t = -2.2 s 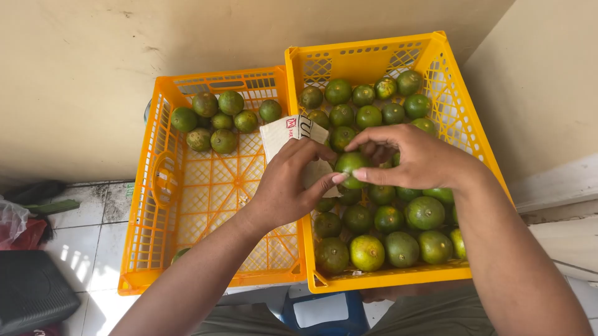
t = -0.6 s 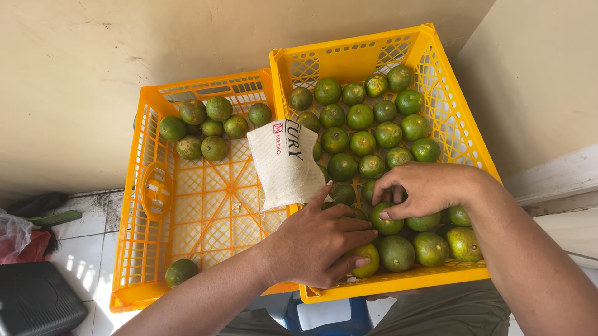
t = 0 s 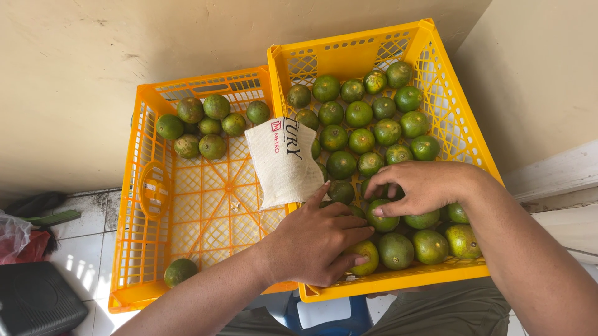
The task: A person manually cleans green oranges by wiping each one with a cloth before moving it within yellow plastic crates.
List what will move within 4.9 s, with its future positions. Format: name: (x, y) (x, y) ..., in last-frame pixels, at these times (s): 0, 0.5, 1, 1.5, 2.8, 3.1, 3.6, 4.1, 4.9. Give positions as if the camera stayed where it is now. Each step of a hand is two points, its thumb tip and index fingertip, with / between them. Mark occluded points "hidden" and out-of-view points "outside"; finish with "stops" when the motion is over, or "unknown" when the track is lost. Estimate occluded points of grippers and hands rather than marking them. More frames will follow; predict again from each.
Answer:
green orange: (382, 216) (383, 214) (384, 215) (387, 215) (349, 194) stops
white printed cloth: (284, 161) (284, 161) (284, 161) (284, 161) (284, 161) (284, 161) (265, 159) (267, 139) (245, 155)
yellowish green orange: (212, 147) (212, 147) (212, 147) (212, 147) (212, 147) (213, 148) (214, 149) (240, 146) (237, 141)
left hand: (362, 262)/(370, 235) (351, 249)/(357, 235) (355, 254)/(369, 238) (357, 253)/(372, 237) (303, 167)/(311, 161) (217, 143)/(220, 127) (221, 168)/(208, 138) (255, 148)/(231, 140) (218, 146)/(229, 123)
right hand: (375, 216)/(366, 202) (390, 225)/(367, 210) (380, 220)/(368, 207) (380, 217)/(367, 203) (352, 170)/(347, 159) (284, 197)/(278, 149) (279, 212)/(258, 152) (274, 150)/(270, 118) (268, 152)/(250, 128)

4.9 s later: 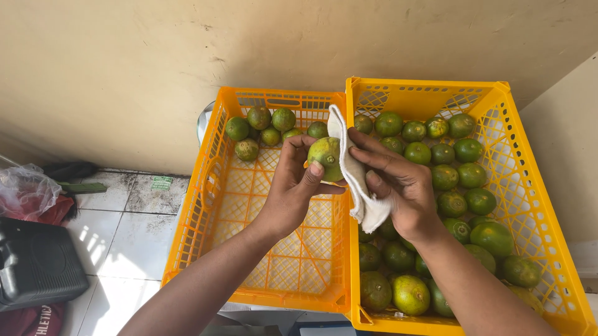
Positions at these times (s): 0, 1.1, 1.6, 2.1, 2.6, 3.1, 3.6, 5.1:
white printed cloth: (357, 175) (351, 173) (363, 192) (343, 185) (355, 186) (355, 189) (347, 194) (357, 188)
yellowish green orange: (326, 159) (332, 162) (346, 176) (324, 180) (339, 168) (341, 170) (326, 179) (348, 162)
left hand: (317, 160)/(321, 140) (330, 172)/(326, 143) (346, 194)/(349, 155) (315, 163)/(320, 165) (333, 176)/(331, 149) (331, 180)/(335, 149) (313, 166)/(318, 160) (327, 167)/(336, 145)
right hand: (369, 177)/(353, 150) (340, 184)/(343, 138) (375, 175)/(344, 150) (322, 201)/(328, 154) (346, 186)/(346, 140) (343, 191)/(351, 142) (330, 201)/(339, 149) (353, 180)/(366, 135)

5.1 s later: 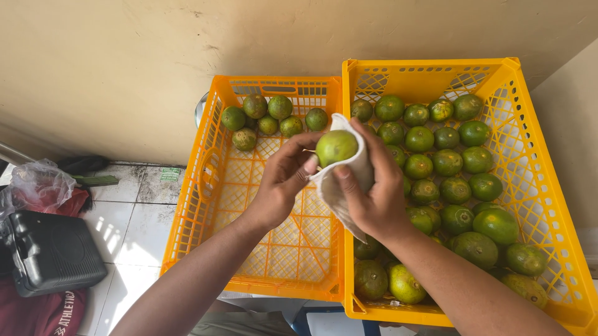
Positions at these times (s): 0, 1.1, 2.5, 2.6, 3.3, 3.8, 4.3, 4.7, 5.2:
white printed cloth: (344, 177) (341, 174) (342, 185) (341, 186) (339, 181) (341, 186) (333, 183) (329, 188) (342, 187)
yellowish green orange: (336, 150) (324, 152) (337, 155) (335, 155) (325, 159) (332, 157) (324, 161) (315, 164) (332, 155)
left hand: (316, 156)/(326, 133) (301, 152)/(316, 145) (318, 155)/(331, 136) (315, 153)/(328, 132) (305, 149)/(315, 147) (311, 153)/(321, 139) (300, 146)/(311, 149) (299, 145)/(314, 143) (323, 165)/(331, 135)
right hand: (340, 170)/(354, 121) (323, 178)/(335, 124) (344, 168)/(350, 121) (338, 171)/(349, 122) (322, 182)/(333, 126) (333, 171)/(342, 125) (324, 178)/(332, 127) (317, 186)/(323, 131) (340, 170)/(343, 120)

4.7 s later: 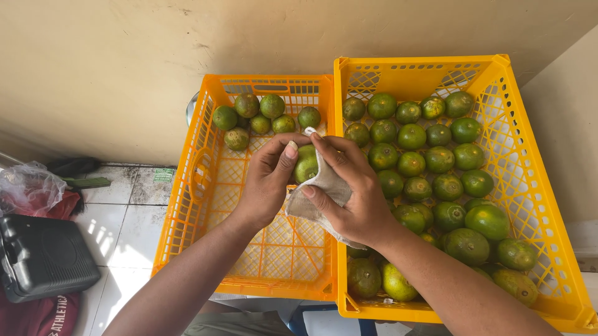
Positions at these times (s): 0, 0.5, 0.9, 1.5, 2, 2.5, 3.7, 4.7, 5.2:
white printed cloth: (321, 187) (334, 186) (325, 188) (326, 184) (328, 191) (324, 190) (329, 187) (330, 189) (325, 191)
yellowish green orange: (307, 163) (324, 154) (316, 161) (315, 156) (316, 162) (309, 162) (318, 158) (319, 157) (309, 167)
left hand: (291, 144)/(307, 141) (315, 164)/(323, 133) (299, 152)/(314, 144) (303, 155)/(316, 137) (311, 174)/(331, 153) (296, 148)/(296, 142) (299, 158)/(320, 137) (298, 159)/(316, 132) (297, 151)/(312, 143)
right hand: (309, 185)/(314, 130) (332, 169)/(334, 119) (318, 177)/(320, 126) (312, 182)/(326, 124) (317, 183)/(324, 125) (309, 188)/(325, 125) (318, 181)/(331, 127) (321, 182)/(331, 125) (307, 195)/(322, 133)

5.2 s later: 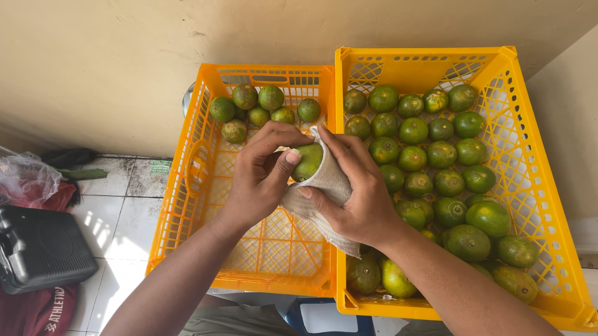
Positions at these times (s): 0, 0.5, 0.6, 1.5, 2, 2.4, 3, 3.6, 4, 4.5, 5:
white printed cloth: (324, 187) (317, 190) (317, 190) (333, 184) (324, 177) (324, 178) (323, 175) (327, 170) (328, 164) (313, 176) (315, 183)
yellowish green orange: (307, 161) (299, 166) (297, 167) (315, 151) (306, 156) (307, 158) (310, 157) (310, 160) (310, 150) (280, 126) (278, 127)
left hand: (296, 145)/(311, 137) (295, 144)/(300, 143) (294, 142)/(294, 149) (289, 127)/(299, 174) (303, 147)/(303, 138) (289, 138)/(312, 158) (298, 143)/(306, 160) (306, 144)/(310, 169) (301, 141)/(304, 156) (267, 119)/(275, 135) (263, 119)/(272, 130)
right hand: (305, 190)/(322, 126) (299, 199)/(311, 134) (299, 199)/(307, 135) (317, 176)/(323, 117) (314, 184)/(316, 120) (310, 184)/(314, 123) (314, 185)/(312, 122) (317, 183)/(309, 131) (312, 177)/(319, 124) (324, 171)/(310, 144) (315, 183)/(348, 134)

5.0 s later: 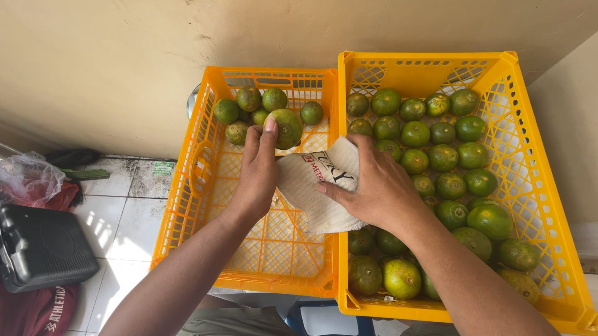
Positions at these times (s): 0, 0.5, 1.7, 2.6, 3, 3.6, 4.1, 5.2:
white printed cloth: (320, 185) (331, 176) (340, 153) stops
yellowish green orange: (283, 129) (278, 129) (321, 146) (411, 180) (414, 230) (366, 237) (366, 234) (372, 225)
left hand: (269, 121)/(277, 132) (271, 126)/(271, 124) (309, 145)/(316, 139) (362, 224)/(357, 193) (368, 242)/(367, 221) (353, 241)/(365, 223) (349, 240)/(362, 224) (348, 240)/(360, 227)
right hand: (319, 184)/(353, 137) (343, 160)/(368, 148) (334, 155)/(329, 120) (411, 193)/(410, 161) (413, 243)/(413, 214) (363, 244)/(361, 221) (362, 238)/(362, 217) (384, 217)/(374, 211)

